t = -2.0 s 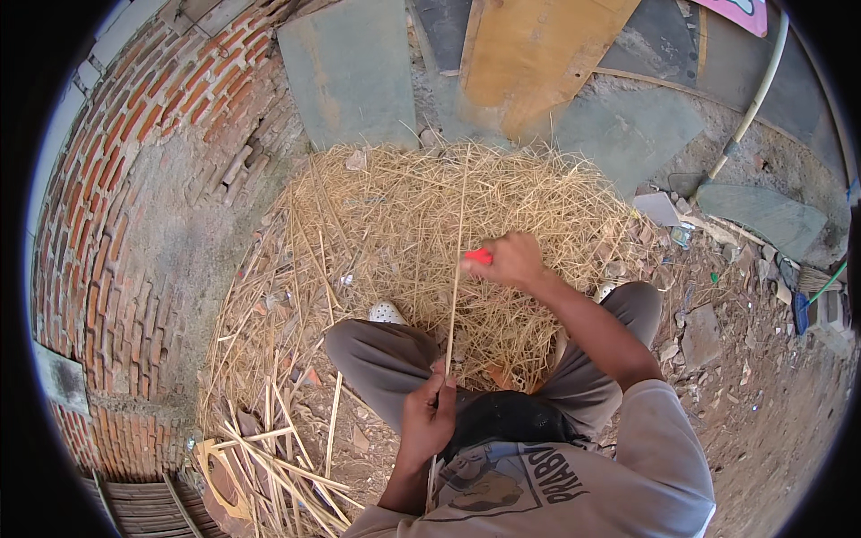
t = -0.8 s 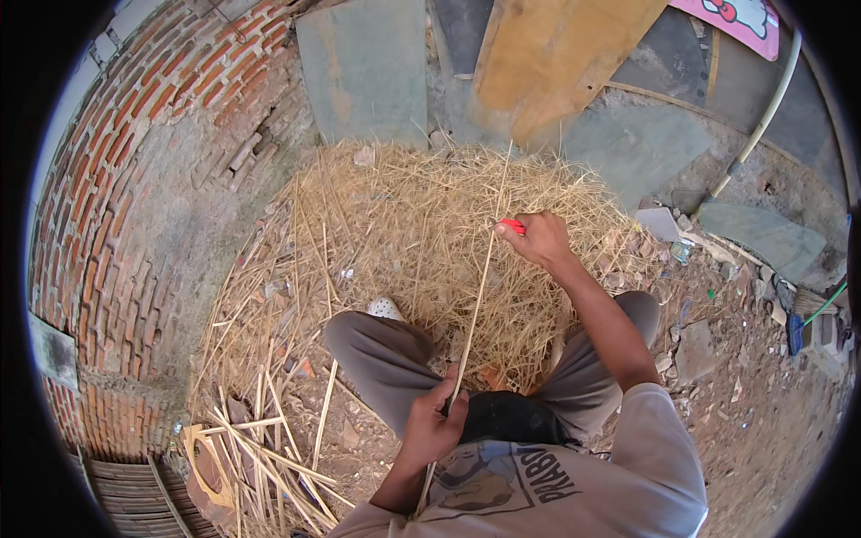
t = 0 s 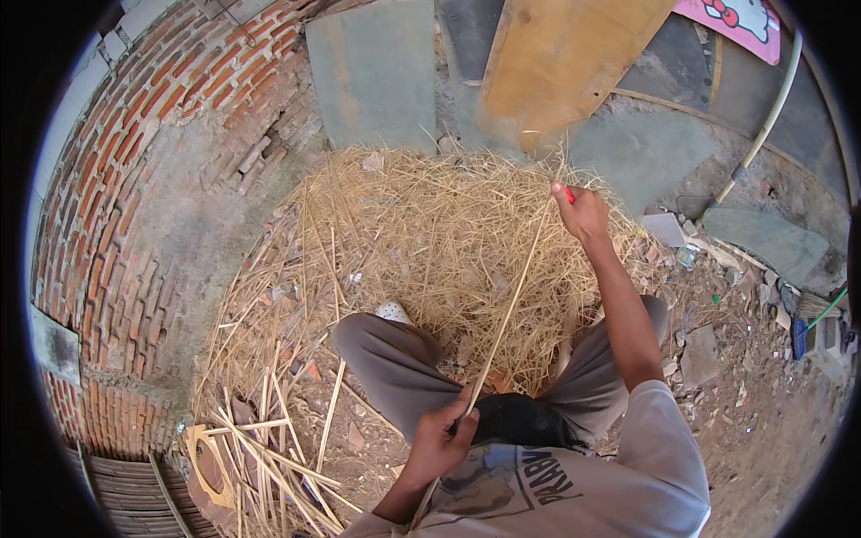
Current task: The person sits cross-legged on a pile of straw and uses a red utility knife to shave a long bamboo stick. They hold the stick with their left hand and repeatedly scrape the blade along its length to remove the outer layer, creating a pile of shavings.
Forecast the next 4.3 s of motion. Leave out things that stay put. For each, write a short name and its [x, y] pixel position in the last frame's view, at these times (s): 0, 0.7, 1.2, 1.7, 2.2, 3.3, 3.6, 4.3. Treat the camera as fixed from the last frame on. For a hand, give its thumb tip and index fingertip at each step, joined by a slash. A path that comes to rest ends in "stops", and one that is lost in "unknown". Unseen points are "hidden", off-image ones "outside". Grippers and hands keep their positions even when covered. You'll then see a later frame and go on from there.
long bamboo stick: [503, 330] [468, 313] [463, 316] [479, 319] [455, 323] [458, 319] [463, 318] [472, 322]
red utility knife: [569, 196] [494, 282] [488, 291] [514, 241] [480, 311] [485, 298] [490, 281] [503, 254]
left hand: [469, 409]/[469, 385] [464, 365]/[472, 347] [458, 370]/[461, 352] [472, 377]/[475, 356] [448, 367]/[464, 353] [454, 364]/[465, 349] [457, 368]/[468, 351] [466, 379]/[468, 359]
right hand: [540, 195]/[557, 218] [477, 293]/[511, 277] [467, 312]/[499, 296] [493, 246]/[524, 246] [463, 325]/[494, 305] [467, 311]/[500, 298] [473, 286]/[506, 276] [481, 269]/[511, 267]

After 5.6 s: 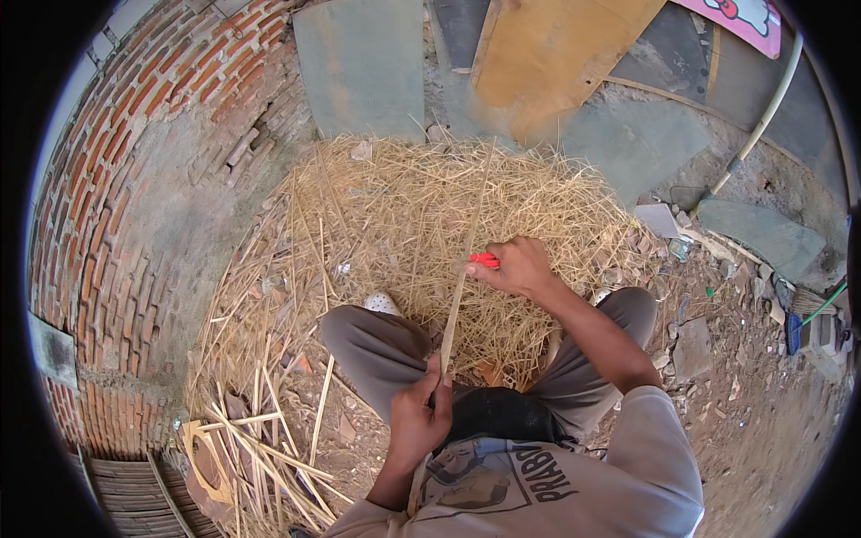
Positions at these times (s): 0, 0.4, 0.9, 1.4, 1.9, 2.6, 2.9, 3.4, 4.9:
long bamboo stick: [451, 325] [448, 324] [463, 325] [450, 327] [449, 304] [462, 317] [453, 318] [464, 323] [455, 323]
red utility knife: [487, 261] [484, 275] [516, 220] [497, 253] [499, 265] [498, 249] [485, 275] [510, 224] [490, 249]
left hand: [442, 382]/[440, 358] [442, 380]/[440, 358] [451, 391]/[452, 369] [441, 384]/[441, 360] [442, 362]/[451, 341] [450, 375]/[454, 358] [444, 376]/[452, 367] [452, 380]/[458, 362] [447, 389]/[455, 366]
right hand: [463, 286]/[493, 276] [464, 289]/[497, 275] [494, 224]/[522, 229] [475, 261]/[502, 259] [473, 277]/[501, 269] [472, 265]/[505, 262] [462, 298]/[494, 283] [485, 237]/[515, 241] [469, 259]/[504, 254]

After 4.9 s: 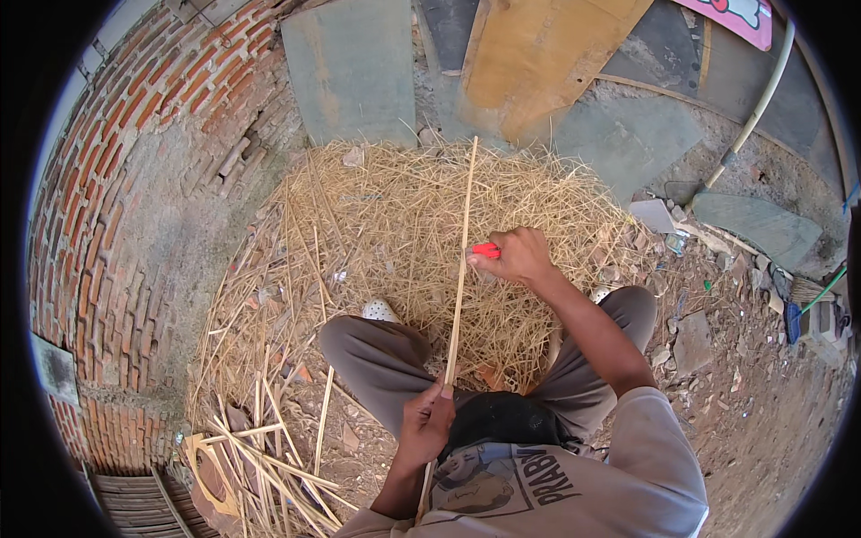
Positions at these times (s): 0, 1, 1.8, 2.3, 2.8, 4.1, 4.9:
long bamboo stick: [456, 327] [457, 321] [469, 328] [444, 334] [444, 333] [479, 338] [450, 330]
red utility knife: [488, 250] [486, 270] [511, 230] [471, 305] [467, 309] [541, 193] [481, 272]
left hand: [451, 394]/[457, 370] [451, 388]/[457, 366] [456, 407]/[461, 384] [441, 398]/[440, 377] [443, 403]/[440, 384] [451, 432]/[456, 408] [447, 397]/[447, 375]
right hand: [468, 262]/[502, 254] [465, 286]/[500, 273] [490, 233]/[520, 234] [453, 324]/[483, 302] [447, 327]/[476, 308] [524, 184]/[545, 205] [461, 289]/[494, 274]

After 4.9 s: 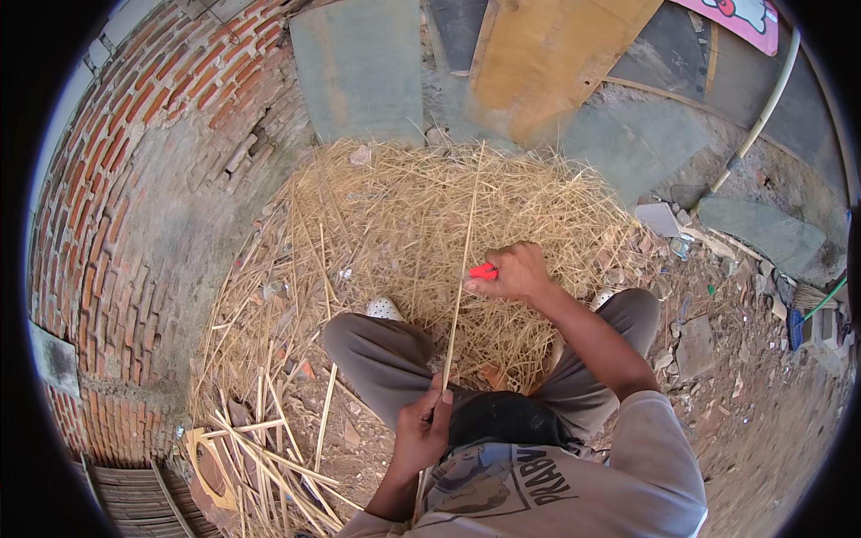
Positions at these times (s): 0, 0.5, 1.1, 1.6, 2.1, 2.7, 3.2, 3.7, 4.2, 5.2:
long bamboo stick: [453, 330] [481, 347] [450, 340] [446, 338] [465, 341] [455, 328] [463, 329] [463, 328] [454, 329] [466, 321]
red utility knife: [486, 272] [555, 189] [486, 277] [472, 315] [509, 231] [558, 202] [492, 257] [491, 267] [483, 292] [499, 276]
left hand: [449, 396]/[449, 374] [453, 424]/[460, 401] [446, 401]/[446, 378] [441, 402]/[443, 382] [453, 418]/[455, 395] [436, 403]/[453, 389] [450, 396]/[460, 378] [451, 394]/[456, 372] [448, 394]/[459, 375] [447, 402]/[459, 382]
right hand: [465, 289]/[499, 274] [533, 182]/[552, 209] [463, 299]/[497, 287] [454, 327]/[487, 308] [485, 241]/[515, 241] [535, 197]/[560, 220] [471, 267]/[509, 267] [470, 278]/[507, 277] [465, 314]/[500, 290] [479, 285]/[508, 276]

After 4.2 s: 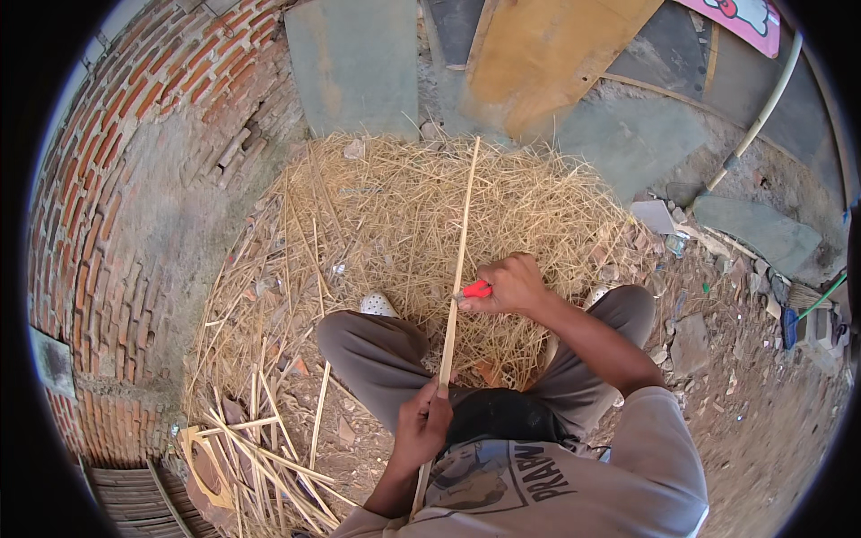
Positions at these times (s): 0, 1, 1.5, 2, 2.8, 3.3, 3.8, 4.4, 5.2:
long bamboo stick: [451, 327] [462, 319] [463, 318] [463, 322] [461, 324] [455, 321] [451, 319] [483, 329] [462, 316]
red utility knife: [479, 289] [496, 273] [501, 263] [496, 262] [523, 227] [494, 260] [480, 280] [529, 203] [492, 283]
left hand: [445, 393]/[455, 374] [444, 401]/[455, 380] [451, 399]/[456, 377] [453, 402]/[459, 379] [440, 399]/[458, 388] [439, 387]/[458, 384] [435, 380]/[458, 384] [449, 409]/[471, 413] [438, 378]/[459, 391]
right hand: [461, 311]/[496, 288] [476, 282]/[504, 273] [478, 280]/[512, 268] [475, 277]/[510, 264] [499, 227]/[523, 241] [472, 272]/[505, 266] [461, 299]/[496, 278] [504, 211]/[529, 221] [469, 305]/[503, 286]

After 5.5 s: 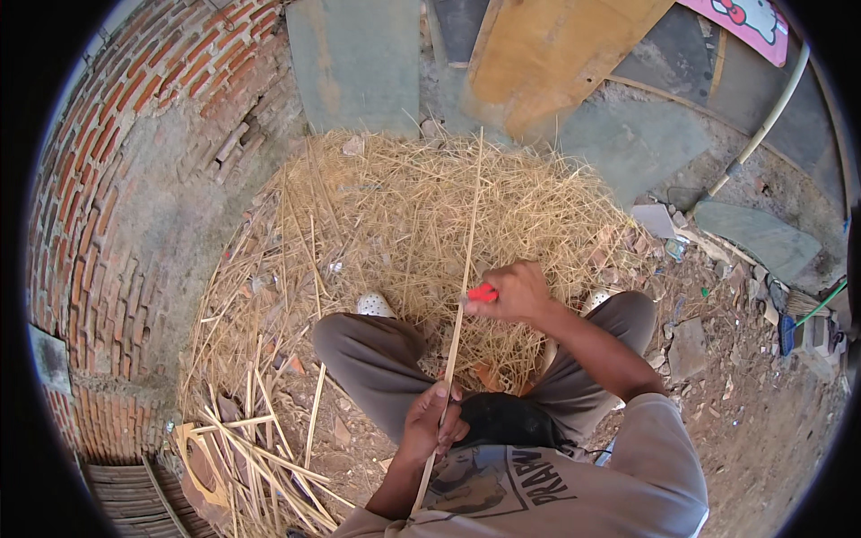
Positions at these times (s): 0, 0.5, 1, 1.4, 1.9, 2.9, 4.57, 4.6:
long bamboo stick: [457, 323] [464, 333] [495, 336] [458, 328] [457, 322] [456, 324] [452, 329] [452, 330]
red utility knife: [484, 293] [499, 265] [556, 196] [489, 300] [497, 256] [488, 302] [480, 298] [484, 294]
left hand: [438, 385]/[459, 398] [442, 399]/[461, 412] [457, 422]/[471, 432] [446, 399]/[457, 406] [446, 397]/[453, 401] [448, 396]/[455, 389] stops
right hand: [465, 312]/[498, 295] [475, 281]/[505, 268] [532, 190]/[549, 207] [468, 318]/[502, 296] [473, 269]/[510, 260] [469, 324]/[503, 302] [460, 317]/[493, 299] [461, 317]/[494, 299]

